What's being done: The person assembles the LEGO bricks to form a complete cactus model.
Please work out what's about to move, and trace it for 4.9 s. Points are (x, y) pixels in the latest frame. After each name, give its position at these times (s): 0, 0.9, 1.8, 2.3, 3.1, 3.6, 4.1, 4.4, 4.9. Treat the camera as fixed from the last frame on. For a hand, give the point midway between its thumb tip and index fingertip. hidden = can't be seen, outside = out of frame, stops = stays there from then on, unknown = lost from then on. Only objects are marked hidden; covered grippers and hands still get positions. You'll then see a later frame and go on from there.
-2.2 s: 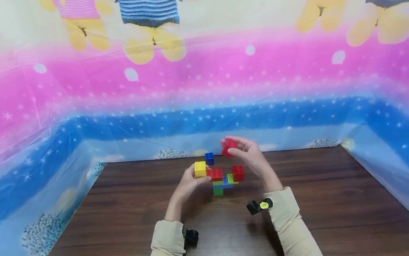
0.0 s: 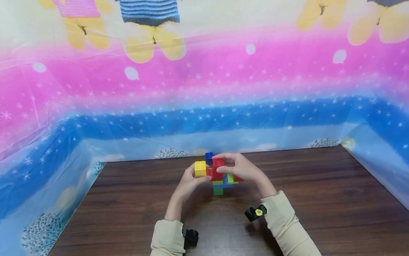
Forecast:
right hand: (210, 162) (209, 163) (210, 166) (210, 165) (210, 165) (210, 165) (210, 161) (215, 146) (217, 144)

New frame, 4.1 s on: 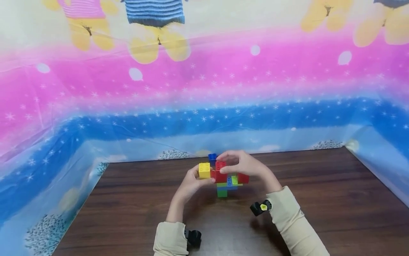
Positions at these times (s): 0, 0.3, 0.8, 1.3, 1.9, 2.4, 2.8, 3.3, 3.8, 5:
multicolored LEGO cactus model: (222, 183) (222, 183) (218, 182) (213, 181) (213, 181) (213, 182) (213, 182) (213, 182) (213, 181) (218, 182)
red square LEGO brick: (220, 168) (221, 169) (216, 168) (212, 168) (212, 168) (212, 168) (212, 168) (212, 168) (212, 168) (216, 168)
dark blue square LEGO brick: (212, 159) (212, 159) (212, 159) (212, 159) (212, 159) (212, 159) (212, 159) (212, 159) (217, 157) (222, 154)
left hand: (209, 171) (208, 170) (204, 170) (200, 170) (200, 169) (200, 169) (200, 169) (200, 169) (201, 168) (205, 169)
right hand: (214, 162) (219, 148) (221, 145) (214, 151) (211, 154) (211, 154) (209, 158) (209, 159) (213, 156) (214, 147)

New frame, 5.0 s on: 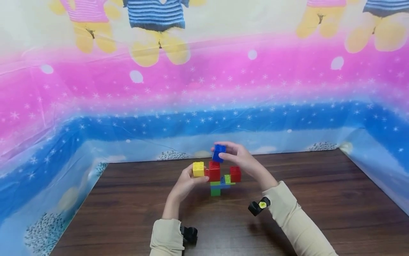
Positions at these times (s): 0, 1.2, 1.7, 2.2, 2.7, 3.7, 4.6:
right hand: (212, 147) (207, 154) (206, 155) (207, 156) (207, 158) stops

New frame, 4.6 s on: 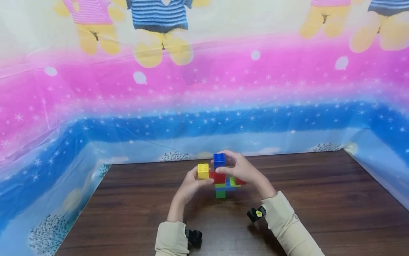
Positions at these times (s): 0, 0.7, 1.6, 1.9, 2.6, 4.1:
multicolored LEGO cactus model: (220, 183) (220, 184) (227, 179) (229, 180) (234, 182) (224, 174)
red square LEGO brick: (220, 175) (220, 174) (229, 167) (231, 165) (235, 166) (222, 157)
dark blue square LEGO brick: (220, 161) (220, 161) (231, 152) (233, 151) (236, 151) (221, 144)
left hand: (208, 171) (208, 171) (212, 163) (214, 160) (219, 164) (207, 158)
right hand: (210, 162) (210, 161) (220, 150) (223, 149) (226, 149) (236, 166)

